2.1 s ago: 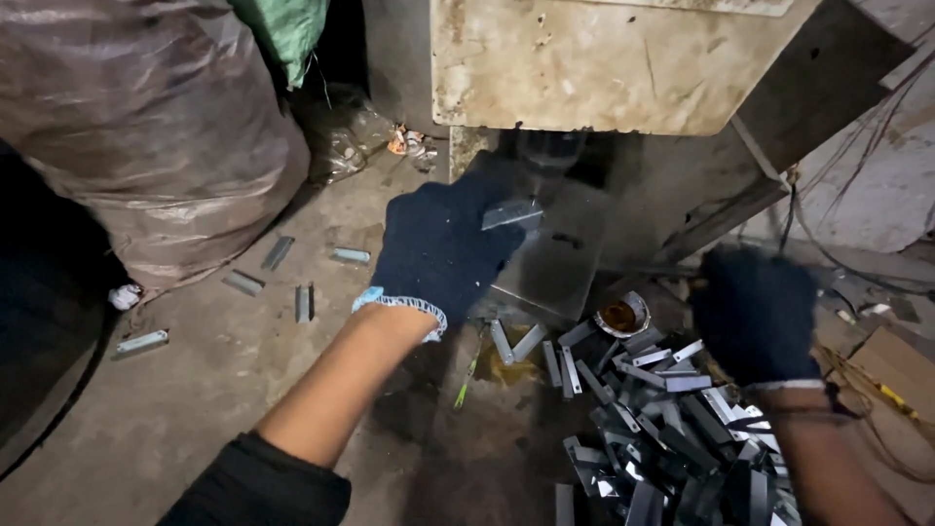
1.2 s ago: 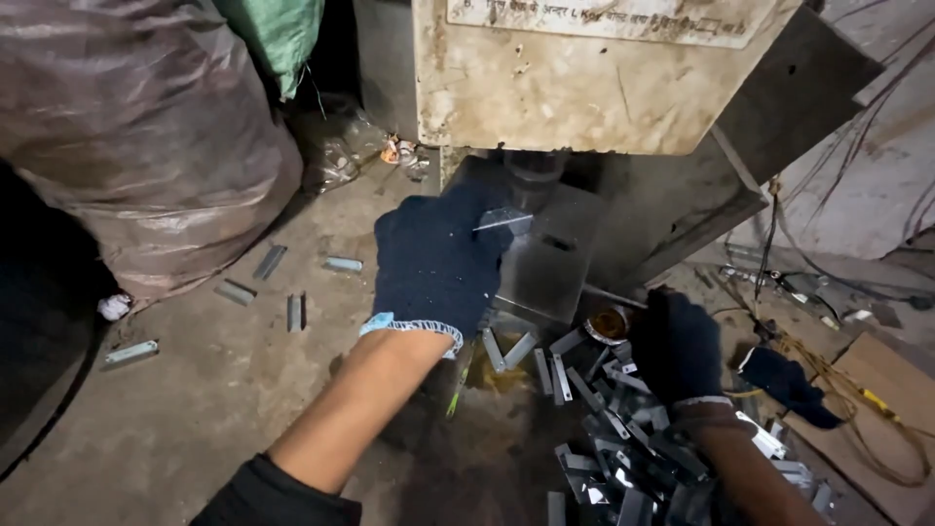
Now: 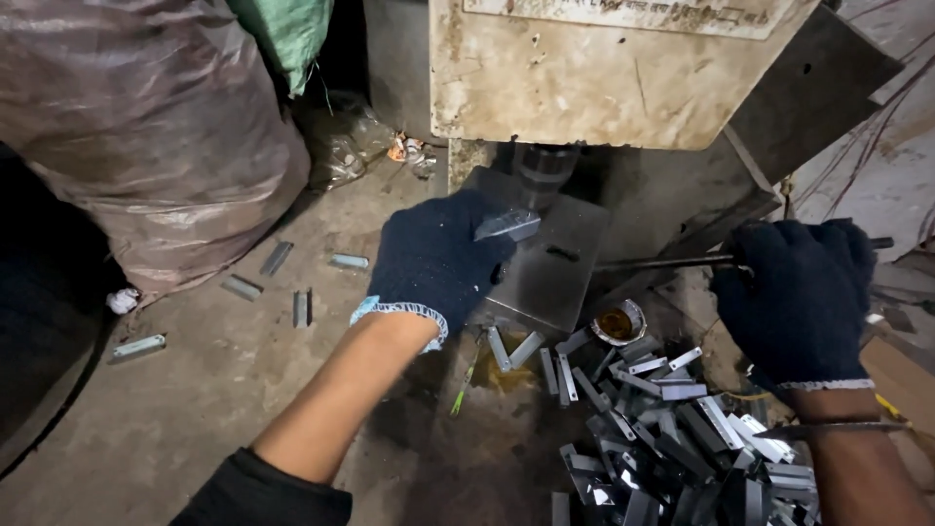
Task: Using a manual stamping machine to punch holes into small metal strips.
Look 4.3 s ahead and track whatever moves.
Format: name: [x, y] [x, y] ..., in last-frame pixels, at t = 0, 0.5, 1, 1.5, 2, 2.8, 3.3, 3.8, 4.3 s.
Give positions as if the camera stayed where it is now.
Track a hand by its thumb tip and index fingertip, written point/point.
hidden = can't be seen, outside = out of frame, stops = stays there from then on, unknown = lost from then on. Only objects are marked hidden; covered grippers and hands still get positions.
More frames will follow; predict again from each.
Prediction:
long black metal lever: [738, 257] [738, 257] [732, 261] [689, 289] [659, 304] [743, 249] stops
small grey metal strip: [505, 226] [508, 251] [508, 237] [509, 225] [503, 217] [492, 218] [489, 235] [283, 255] [241, 309]
left hand: [506, 244]/[489, 210] [495, 243]/[489, 230] [496, 258]/[498, 252] [471, 221]/[471, 207] [455, 206]/[469, 190] [480, 222]/[465, 203] [484, 247]/[467, 223] [346, 283]/[365, 293] [510, 360]/[527, 335]
right hand: [721, 280]/[741, 264] [720, 278]/[739, 263] [718, 282]/[728, 268] [678, 306]/[688, 290] [646, 318]/[658, 301] [681, 305]/[691, 285] [579, 462]/[572, 437] [569, 419]/[561, 397] [579, 373]/[587, 341]

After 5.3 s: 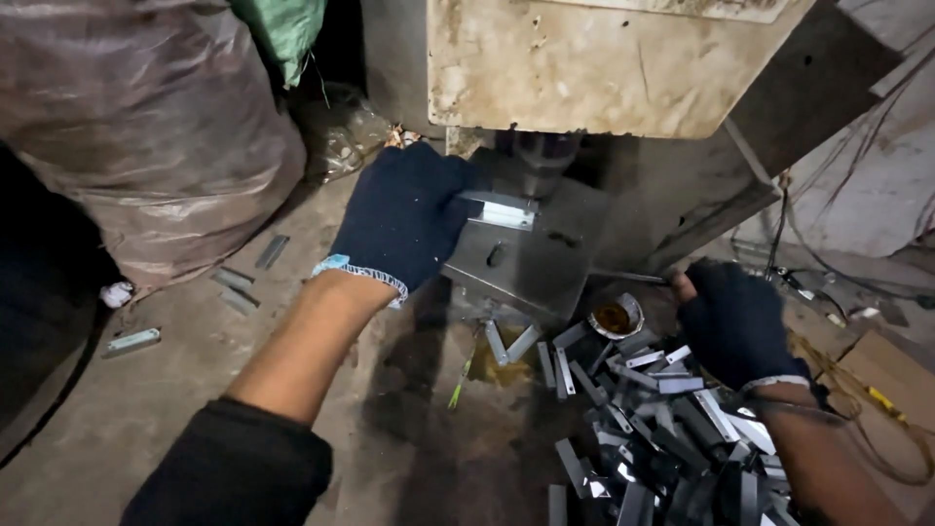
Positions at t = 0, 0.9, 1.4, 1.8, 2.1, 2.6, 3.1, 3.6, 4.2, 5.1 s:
long black metal lever: [684, 282] [698, 276] [739, 244] [742, 246] [743, 244] [691, 279] [665, 290] [649, 306] [727, 258] [719, 259]
small grey metal strip: [497, 209] [496, 212] [497, 213] [503, 222] [495, 231] [504, 217] [503, 205] [500, 212] [491, 209] [491, 222]
left hand: [463, 202]/[466, 182] [459, 214]/[472, 177] [475, 220]/[479, 190] [489, 242]/[486, 214] [489, 246]/[493, 217] [492, 233]/[492, 202] [495, 218]/[497, 183] [496, 226]/[492, 184] [470, 224]/[449, 162] [516, 235]/[495, 160]
right hand: [676, 278]/[689, 290] [691, 270]/[702, 289] [697, 243]/[736, 265] [703, 249]/[734, 260] [708, 250]/[736, 255] [689, 278]/[703, 290] [669, 292]/[669, 296] [651, 299]/[648, 311] [705, 265]/[737, 277] [700, 268]/[725, 280]

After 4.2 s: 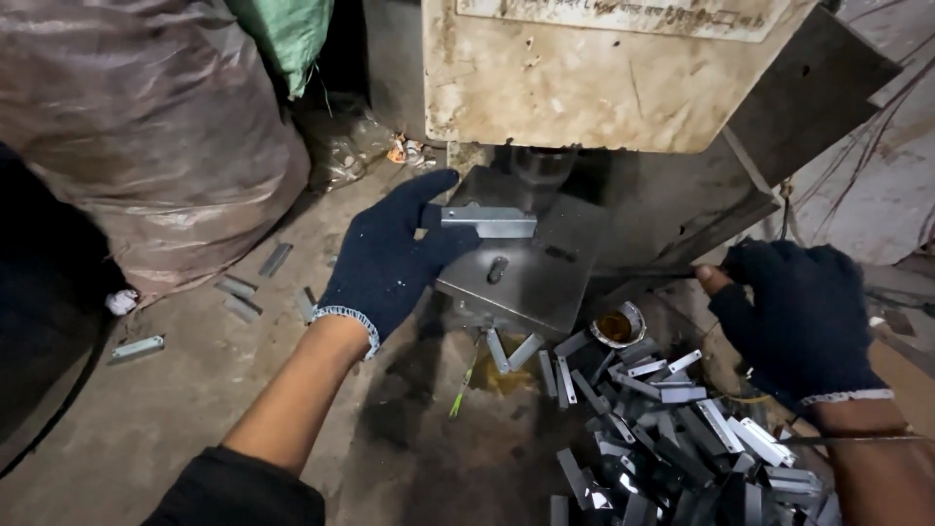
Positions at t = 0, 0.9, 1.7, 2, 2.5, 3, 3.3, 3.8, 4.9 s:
long black metal lever: [723, 272] [717, 273] [683, 289] [675, 294] [649, 312] [733, 263] [734, 259] [736, 263] [724, 264]
small grey metal strip: [489, 222] [490, 235] [509, 221] [502, 214] [507, 221] [501, 224] [500, 228] [500, 252] [502, 241]
left hand: [469, 236]/[449, 176] [514, 247]/[493, 174] [531, 237]/[499, 180] [514, 229]/[508, 183] [506, 234]/[491, 207] [504, 236]/[491, 210] [502, 243]/[489, 220] [499, 238]/[488, 218] [494, 262]/[476, 248]
right hand: [701, 278]/[733, 291] [696, 281]/[722, 293] [664, 292]/[687, 300] [657, 301]/[675, 301] [636, 314]/[644, 310] [691, 283]/[737, 280] [693, 280]/[732, 276] [690, 285]/[735, 281] [683, 283]/[710, 278]

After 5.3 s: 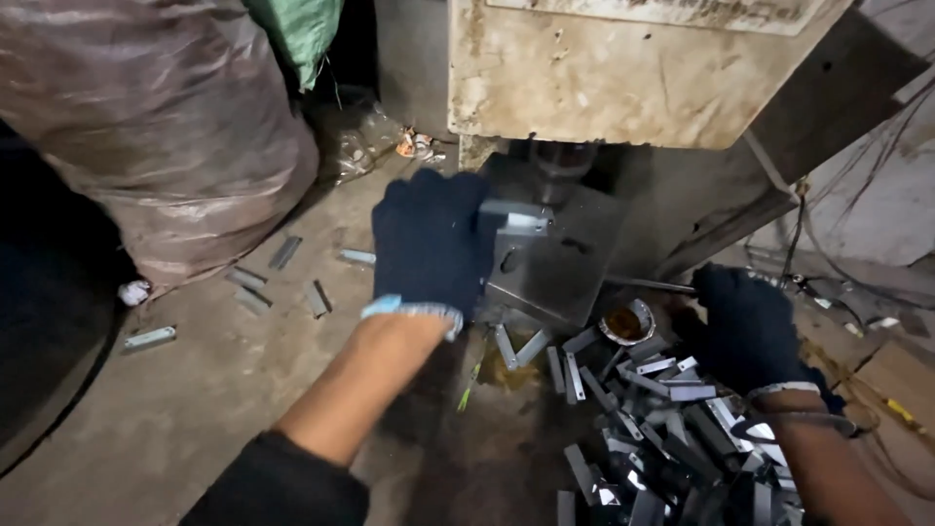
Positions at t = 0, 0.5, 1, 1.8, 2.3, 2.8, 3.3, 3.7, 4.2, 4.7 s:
long black metal lever: [698, 291] [666, 309] [740, 265] [753, 261] [747, 270] [759, 248] [759, 248] [759, 248] [759, 248] [765, 255]
small grey metal strip: [516, 216] [514, 213] [508, 217] [508, 209] [513, 226] [454, 215] [358, 356] [237, 271] stops
small grey metal strip: hidden hidden hidden hidden hidden hidden hidden hidden [552, 345] [515, 234]
left hand: [484, 217]/[481, 197] [484, 205]/[478, 189] [489, 224]/[493, 199] [504, 213]/[496, 189] [504, 231]/[495, 221] [429, 235]/[437, 216] [327, 382]/[332, 385] [397, 394]/[399, 379] [540, 366]/[560, 319] [513, 252]/[505, 224]
right hand: [674, 312]/[698, 292] [648, 335]/[665, 313] [724, 292]/[738, 277] [717, 288]/[741, 269] [706, 295]/[732, 277] [627, 395]/[631, 366] [559, 497]/[564, 480] [537, 471]/[539, 461] [602, 361]/[600, 363] [738, 248]/[777, 248]

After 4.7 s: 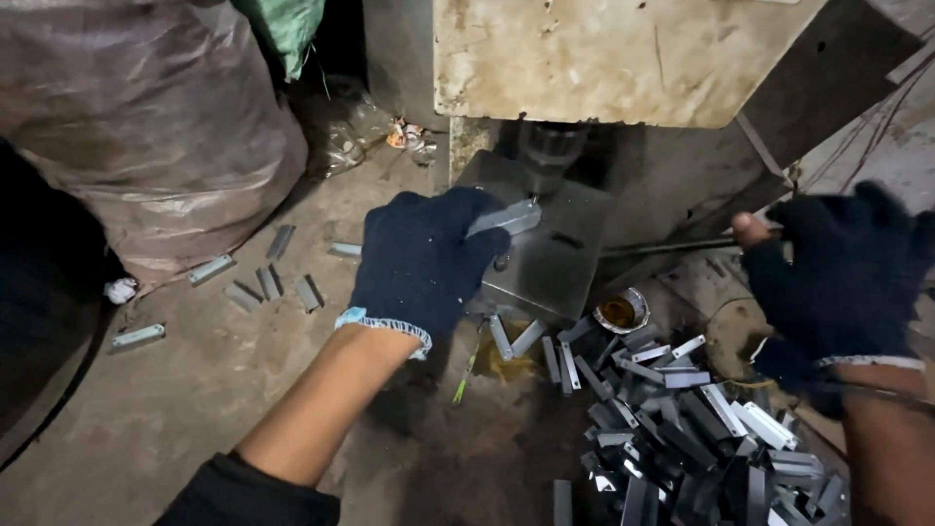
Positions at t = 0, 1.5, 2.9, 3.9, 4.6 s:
long black metal lever: [760, 237] [717, 271] [719, 256] [658, 290] [730, 251]
small grey metal strip: [504, 221] [499, 204] [510, 223] [505, 193] [499, 204]
left hand: [502, 239]/[493, 211] [493, 220]/[484, 187] [494, 242]/[486, 220] [481, 197]/[469, 166] [495, 211]/[491, 187]
right hand: [733, 231]/[773, 229] [727, 257]/[735, 284] [699, 262]/[726, 266] [657, 292]/[667, 295] [708, 245]/[732, 269]

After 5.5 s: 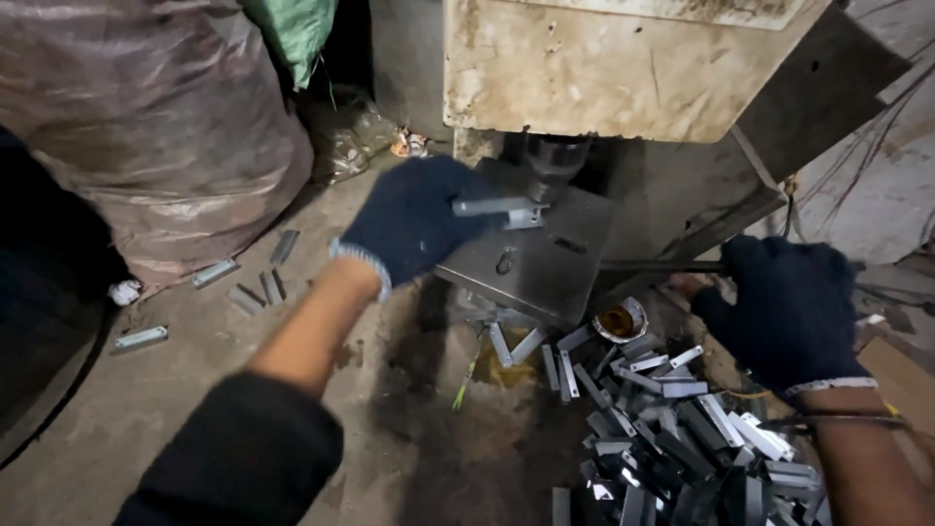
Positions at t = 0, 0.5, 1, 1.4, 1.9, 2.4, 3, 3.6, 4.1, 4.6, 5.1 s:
long black metal lever: [730, 266] [655, 307] [650, 307] [707, 280] [748, 251] [743, 252] [740, 256] [692, 284] [672, 297] [663, 307] [750, 249]
small grey metal strip: [500, 212] [501, 210] [503, 205] [503, 210] [500, 221] [347, 178] [516, 227] [509, 214] stops
left hand: [497, 220]/[480, 198] [498, 214]/[474, 189] [500, 210]/[479, 190] [500, 218]/[474, 191] [501, 229]/[469, 210] [311, 176]/[323, 152] [512, 232]/[493, 222] [501, 219]/[487, 207] [499, 209]/[490, 177] [506, 212]/[489, 181] [509, 212]/[496, 177]
right hand: [683, 286]/[734, 288] [627, 332]/[649, 306] [627, 332]/[644, 308] [690, 307]/[706, 297] [716, 286]/[740, 262] [706, 279]/[738, 268] [699, 283]/[735, 271] [668, 316]/[694, 287] [646, 331]/[671, 302] [651, 328]/[667, 311] [722, 279]/[737, 258]

